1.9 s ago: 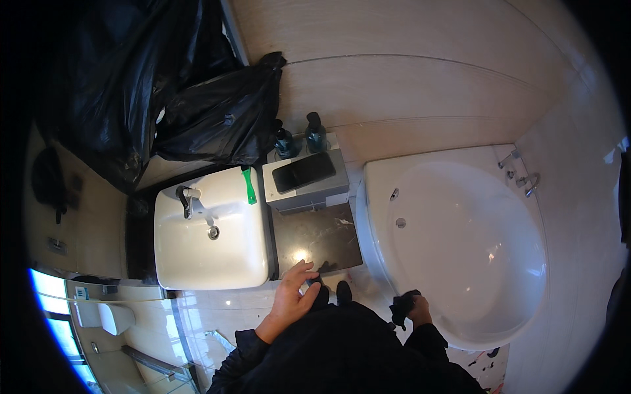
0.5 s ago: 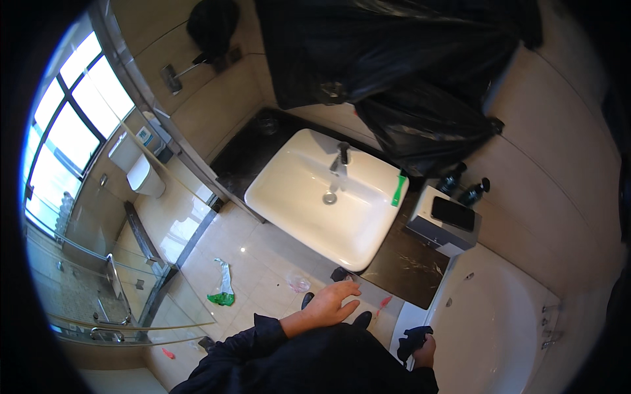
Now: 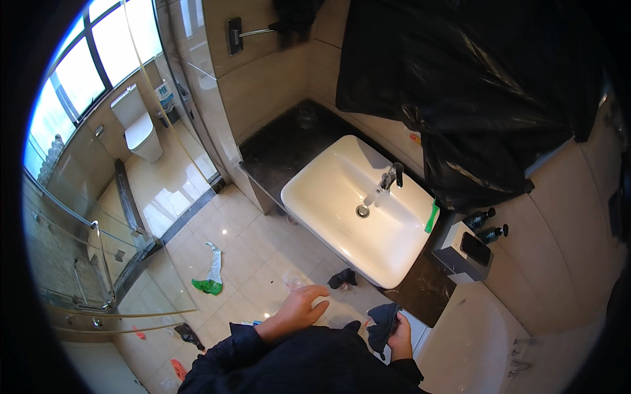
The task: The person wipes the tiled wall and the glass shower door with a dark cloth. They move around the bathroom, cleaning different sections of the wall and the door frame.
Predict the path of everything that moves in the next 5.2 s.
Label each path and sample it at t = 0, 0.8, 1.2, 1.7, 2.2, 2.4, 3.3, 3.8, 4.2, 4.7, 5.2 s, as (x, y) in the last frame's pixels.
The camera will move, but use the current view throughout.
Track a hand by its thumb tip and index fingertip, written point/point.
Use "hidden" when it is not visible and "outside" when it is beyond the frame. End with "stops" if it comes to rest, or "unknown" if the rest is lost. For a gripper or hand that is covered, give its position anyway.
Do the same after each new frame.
dark gray cloth: (382, 325) (371, 309) (388, 316) (389, 317) (379, 313) (374, 309) (318, 283) (282, 266) (259, 230) (230, 173) (251, 130)
left hand: (327, 304)/(327, 294) (314, 309)/(313, 298) (354, 321)/(352, 311) (356, 340)/(351, 333) (340, 336)/(334, 329) (324, 325)/(320, 316) (248, 296)/(248, 289) (227, 292)/(225, 286) (220, 260)/(221, 256) (207, 183)/(212, 181) (208, 167)/(215, 167)
right hand: (398, 312)/(388, 309) (379, 294)/(371, 292) (400, 302)/(389, 300) (397, 301)/(386, 300) (384, 298)/(374, 298) (379, 295)/(367, 295) (326, 270)/(316, 272) (287, 254)/(282, 255) (262, 221)/(259, 221) (233, 168)/(228, 168) (257, 129)/(255, 126)

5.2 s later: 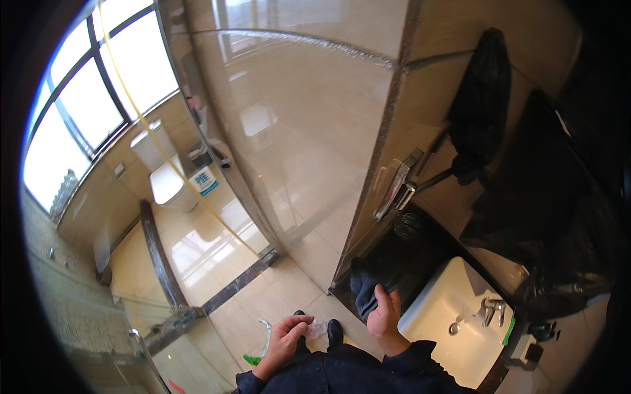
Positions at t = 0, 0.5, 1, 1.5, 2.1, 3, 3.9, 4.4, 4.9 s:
dark gray cloth: (367, 286) (377, 239) (391, 220) (385, 211) (364, 236) (399, 192) (421, 160) (386, 210) (398, 200)
left hand: (304, 324)/(310, 318) (282, 292)/(290, 284) (329, 272)/(343, 257) (344, 263)/(350, 255) (344, 264)/(348, 259) (319, 268)/(322, 261) (292, 252)/(300, 244) (336, 264)/(339, 256) (346, 264)/(350, 258)
right hand: (376, 288)/(370, 278) (352, 253)/(367, 234) (372, 229)/(375, 217) (357, 226)/(366, 214) (349, 240)/(341, 235) (387, 190)/(395, 178) (413, 156)/(408, 150) (361, 231)/(374, 206) (385, 214)/(389, 192)

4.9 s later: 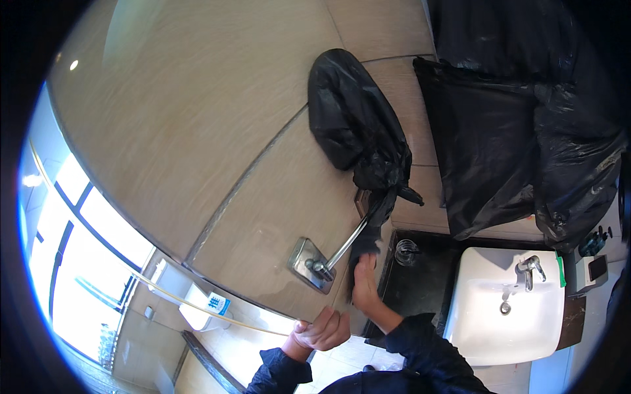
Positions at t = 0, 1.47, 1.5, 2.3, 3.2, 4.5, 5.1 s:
dark gray cloth: (364, 248) (347, 311) (344, 311) (81, 119) (223, 4) (238, 154) (287, 76)
left hand: (343, 325)/(343, 319) (318, 339)/(300, 319) (319, 338)/(301, 318) (310, 346)/(294, 326) (306, 344)/(289, 323) (310, 300)/(256, 295) (308, 299)/(262, 293)
right hand: (357, 268)/(354, 246) (336, 336)/(339, 312) (331, 342)/(334, 316) (98, 210)/(100, 111) (195, 55)/(226, 25) (203, 253)/(203, 179) (267, 118)/(269, 87)

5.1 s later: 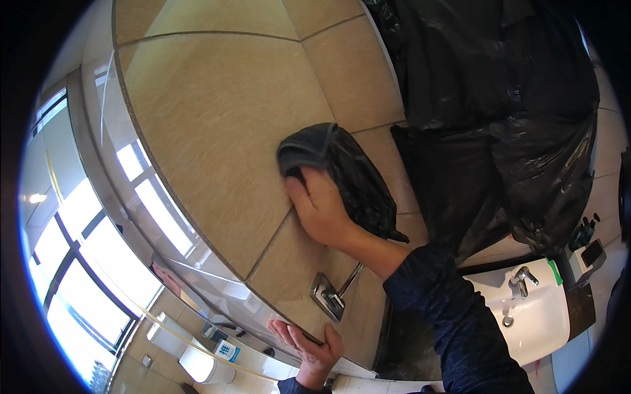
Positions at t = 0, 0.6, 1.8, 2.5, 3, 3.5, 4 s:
dark gray cloth: (307, 151) (419, 292) (447, 338) (444, 354) (435, 374) (437, 369) (388, 274)
swing-arm mirror wrapped in a black bag: (362, 187) (362, 187) (362, 187) (460, 204) (488, 257) (427, 326) outside
left hand: (325, 330)/(288, 323) (337, 335)/(307, 328) (389, 269)/(365, 248) (413, 296)/(397, 287) (401, 327)/(392, 305) (366, 333)/(355, 309) (298, 343)/(306, 326)
right hand: (294, 183)/(292, 159) (427, 283)/(422, 265) (451, 328)/(444, 323) (450, 344)/(441, 339) (442, 366)/(436, 361) (441, 346)/(437, 336) (385, 282)/(378, 269)

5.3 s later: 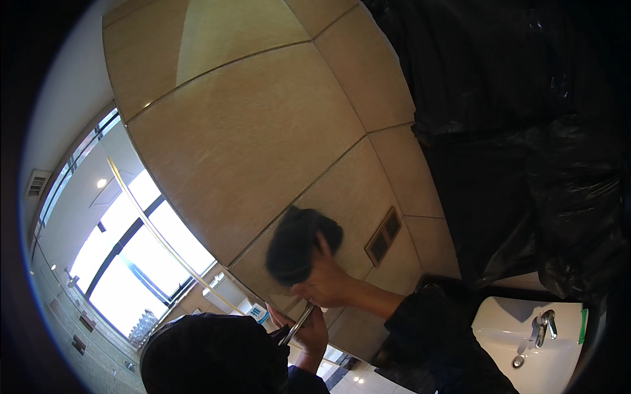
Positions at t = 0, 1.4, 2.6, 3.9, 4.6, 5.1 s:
dark gray cloth: (300, 243) (388, 190) (370, 93) (419, 164) (403, 152) (377, 64)
right hand: (291, 289)/(285, 264) (354, 189)/(369, 182) (350, 116)/(352, 96) (414, 192)/(416, 183) (387, 173)/(386, 158) (362, 90)/(359, 74)

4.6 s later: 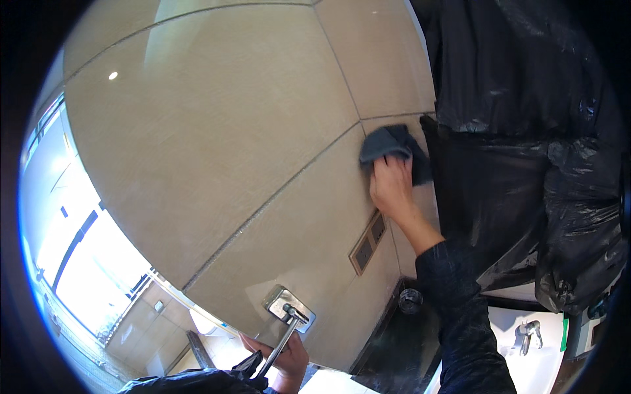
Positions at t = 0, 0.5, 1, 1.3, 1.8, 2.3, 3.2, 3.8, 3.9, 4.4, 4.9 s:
dark gray cloth: (393, 150) (379, 47) (385, 50) (352, 57) (298, 153) (340, 146) (270, 134) (227, 158) (257, 108) (189, 209) (290, 152)
left hand: (289, 334)/(240, 329) (297, 333)/(245, 327) (298, 332)/(246, 327) (297, 330)/(245, 326) (294, 330)/(242, 326) (295, 327)/(246, 323) (294, 330)/(242, 326) (293, 327)/(245, 321) (293, 323)/(246, 320) stops
right hand: (373, 171)/(373, 154) (357, 74)/(355, 55) (363, 78)/(359, 59) (327, 68)/(327, 59) (279, 179)/(272, 155) (306, 167)/(314, 141) (238, 187)/(245, 150) (210, 212)/(212, 175) (219, 168)/(228, 134) (175, 279)/(163, 233) (235, 202)/(249, 171)

